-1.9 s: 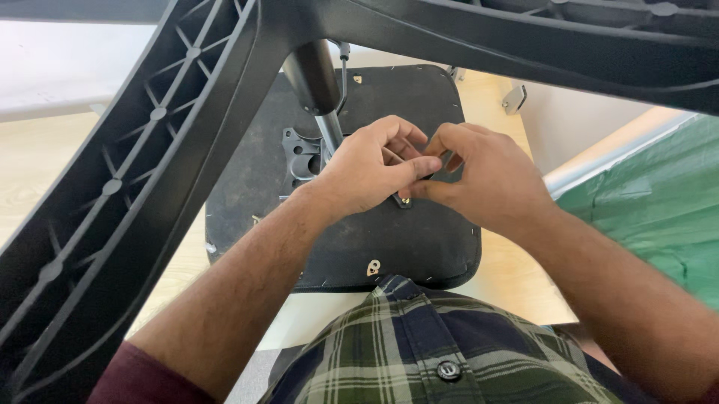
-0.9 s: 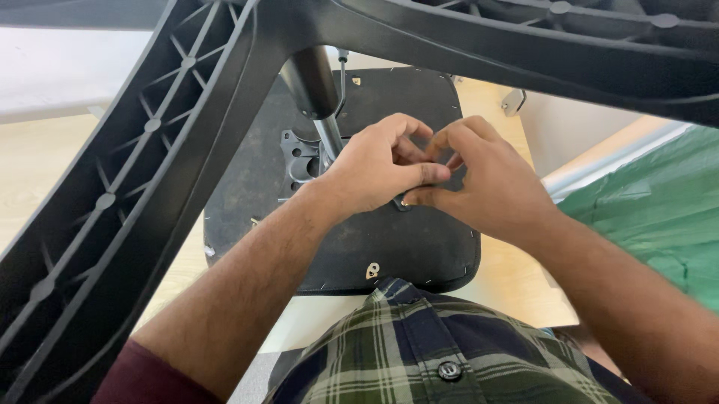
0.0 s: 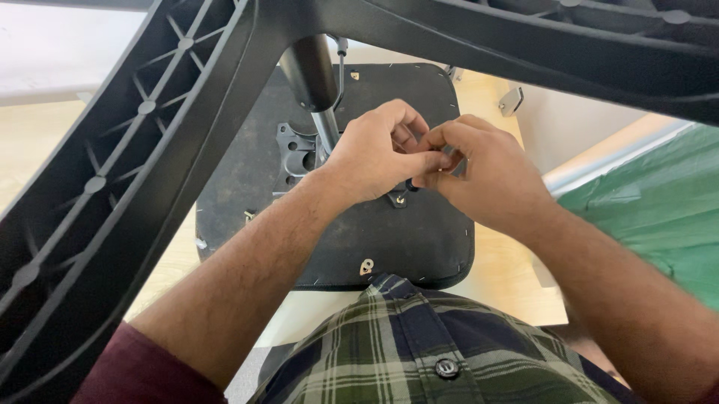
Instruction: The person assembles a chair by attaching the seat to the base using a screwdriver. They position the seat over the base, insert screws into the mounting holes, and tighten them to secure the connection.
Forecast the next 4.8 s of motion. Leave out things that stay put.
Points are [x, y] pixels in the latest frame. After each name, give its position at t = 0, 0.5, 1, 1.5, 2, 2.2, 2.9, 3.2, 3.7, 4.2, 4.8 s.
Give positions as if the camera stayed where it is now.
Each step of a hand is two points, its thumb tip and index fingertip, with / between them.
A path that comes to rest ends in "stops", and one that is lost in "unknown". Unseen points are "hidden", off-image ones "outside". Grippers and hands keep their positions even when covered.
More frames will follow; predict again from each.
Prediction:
black-handled screwdriver: [416, 182] [412, 180] [425, 166] [420, 168] [418, 170] [415, 170] [412, 169] [411, 171] [407, 178] [417, 172] [407, 172]
metal screw: [444, 171] [457, 171] [471, 172] [463, 174] [457, 177] [457, 177] hidden hidden hidden hidden [423, 161]
left hand: [442, 163]/[420, 133] [440, 158]/[415, 139] [420, 195]/[401, 161] [387, 217]/[382, 202] [386, 216]/[382, 203] [388, 218]/[383, 203] [387, 218]/[382, 204] [387, 219]/[383, 204] [387, 220]/[383, 209] [404, 146]/[401, 140] [426, 142]/[405, 135]
right hand: [421, 181]/[426, 155] [429, 175]/[421, 149] [437, 179]/[418, 150] [424, 183]/[421, 155] [420, 185]/[419, 156] [416, 184]/[417, 155] [407, 174]/[415, 153] [409, 170]/[420, 150] [407, 183]/[412, 168] [413, 172]/[420, 143] [415, 167]/[415, 130]

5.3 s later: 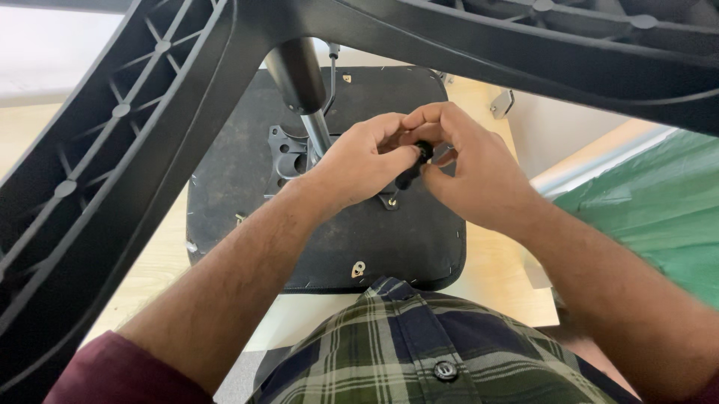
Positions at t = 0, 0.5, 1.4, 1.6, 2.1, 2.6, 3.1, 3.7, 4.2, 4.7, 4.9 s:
black-handled screwdriver: [411, 168] [411, 167] [409, 169] [413, 172] [420, 173] [441, 173] [436, 175] [409, 196] [409, 157] [429, 187] [470, 183]
black wheeled chair base: [275, 17] [275, 17] [275, 17] [275, 17] [275, 17] [275, 17] [275, 17] [275, 17] [339, 95] [455, 87] [450, 51]
metal screw: [428, 162] hidden hidden hidden hidden hidden hidden [297, 187] stops
left hand: [416, 153]/[423, 133] [402, 152]/[418, 138] [315, 169]/[319, 166] [285, 186]/[283, 184] [271, 204]/[255, 188] [284, 200]/[267, 183] [252, 186]/[232, 183] [196, 189]/[173, 180] [54, 27]/outside outside outside
right hand: [421, 171]/[413, 125] [425, 169]/[408, 133] [402, 171]/[406, 150] [424, 179]/[399, 157] [417, 168]/[413, 153] [440, 170]/[440, 152] [435, 154]/[443, 139] [349, 148]/[349, 148] [428, 39]/[380, 90] [479, 38]/[428, 78] [524, 44]/[466, 78]

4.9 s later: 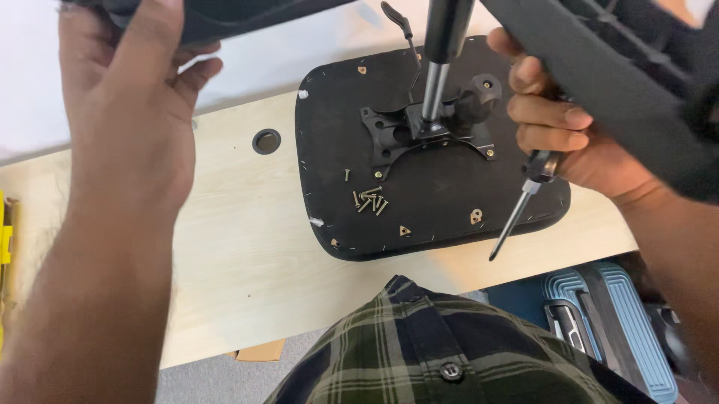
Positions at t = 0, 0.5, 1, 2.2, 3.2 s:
black-handled screwdriver: [539, 168] [530, 190] [507, 257] [518, 273] [525, 275]
black wheeled chair base: [517, 22] [399, 29] [553, 85] [492, 6] [438, 3]
black chair seat with mounting plate: [431, 146] [431, 146] [431, 146] [419, 143] [412, 156]
left hand: [161, 13]/outside [296, 133]/[256, 95] [437, 251]/[455, 192] [316, 180]/[311, 204] [323, 215]/[315, 235]
right hand: [610, 4]/[536, 50] [511, 105]/[475, 138] [628, 55]/[502, 108] [458, 226]/[476, 251] [470, 230]/[485, 253]

